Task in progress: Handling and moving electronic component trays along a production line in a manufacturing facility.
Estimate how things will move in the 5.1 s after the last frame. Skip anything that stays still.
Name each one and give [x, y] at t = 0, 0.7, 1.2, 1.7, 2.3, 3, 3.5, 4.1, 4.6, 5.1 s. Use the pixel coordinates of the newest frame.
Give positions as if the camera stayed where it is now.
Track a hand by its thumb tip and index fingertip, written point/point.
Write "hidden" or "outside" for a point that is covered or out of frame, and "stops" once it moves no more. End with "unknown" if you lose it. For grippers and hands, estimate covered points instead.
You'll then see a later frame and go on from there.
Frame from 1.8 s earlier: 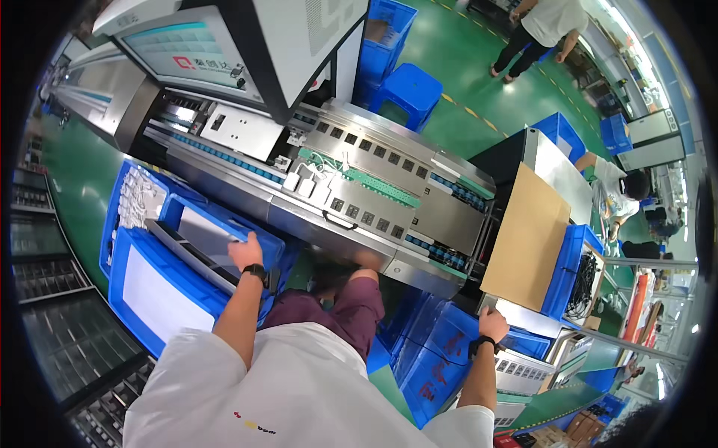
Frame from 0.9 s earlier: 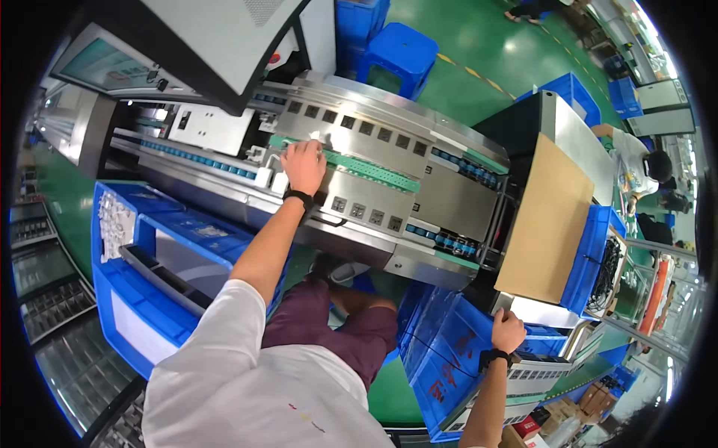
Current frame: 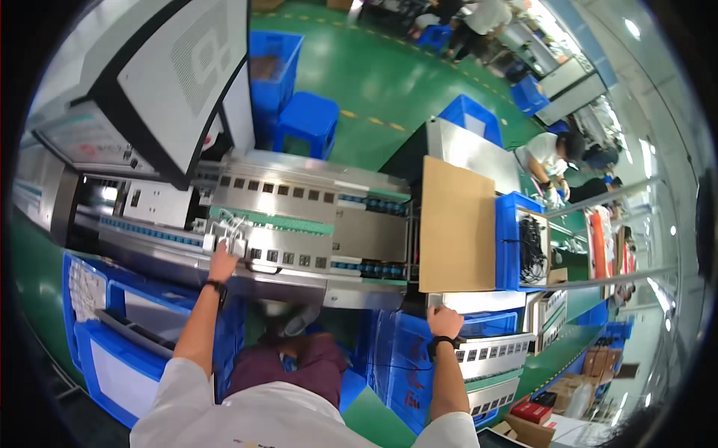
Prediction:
left hand: [241, 259]/[231, 245] [208, 300]/[199, 294] [207, 298]/[199, 295] stops

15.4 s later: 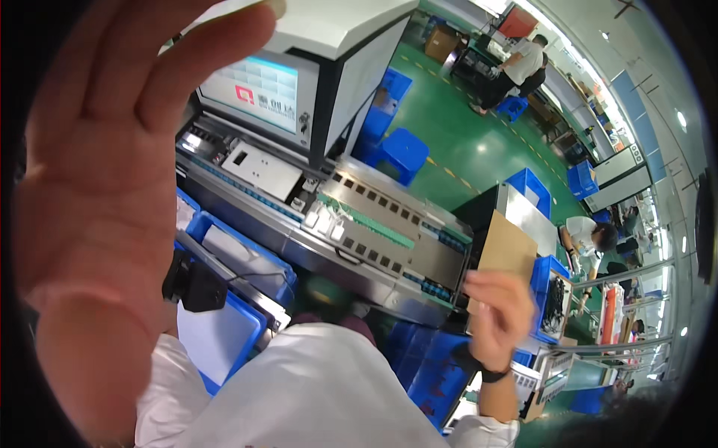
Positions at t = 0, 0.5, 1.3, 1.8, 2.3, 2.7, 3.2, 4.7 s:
shallow blue tray with white liner: [213, 338] [213, 338] [213, 338] [213, 338] [213, 338] [213, 338] [213, 338] [175, 277]
right hand: [472, 303]/[472, 297] [377, 382]/[379, 385] [389, 368]/[390, 367] [382, 380]/[385, 377] [389, 359]/[389, 359] [386, 357]/[389, 350] [399, 313]/[399, 312] [364, 317]/[367, 315]

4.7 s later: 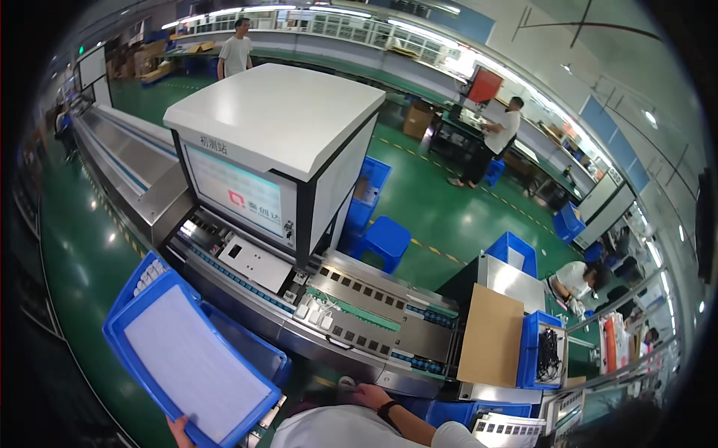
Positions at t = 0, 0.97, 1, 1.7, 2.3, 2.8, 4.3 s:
shallow blue tray with white liner: [191, 361] [387, 353] [396, 351] [508, 298] [512, 289] [520, 289] [532, 285]
left hand: [185, 418]/[177, 401] [349, 360]/[345, 347] [359, 358]/[354, 345] [471, 315]/[470, 302] [365, 373]/[363, 369] stops
right hand: [355, 394]/[358, 392] [398, 403]/[396, 391] [404, 403]/[402, 392] [498, 341]/[496, 340] [504, 315]/[503, 320] [515, 308]/[513, 313] [431, 348]/[429, 350]

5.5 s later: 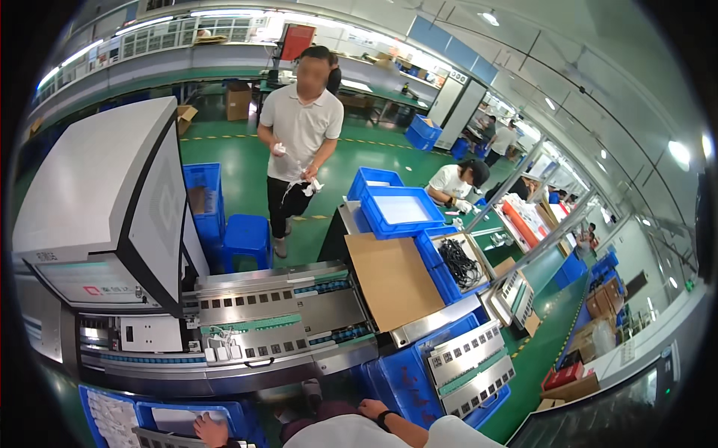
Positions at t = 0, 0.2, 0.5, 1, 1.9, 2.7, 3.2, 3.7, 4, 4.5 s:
left hand: [217, 418]/[207, 413] [223, 425]/[211, 421] [219, 430]/[207, 429] [214, 432]/[202, 430] [217, 433]/[213, 433] [219, 433]/[216, 434] [221, 432]/[211, 433] [216, 432]/[207, 432] [212, 412]/[202, 418] [213, 400]/[217, 412]
right hand: [357, 408]/[360, 407] [353, 408]/[356, 407] [349, 407]/[351, 406] [355, 395]/[357, 394] [359, 390]/[360, 389] [367, 390]/[369, 390] [364, 391]/[365, 390] [362, 389]/[363, 388] [362, 390]/[363, 389] [373, 397]/[375, 396]

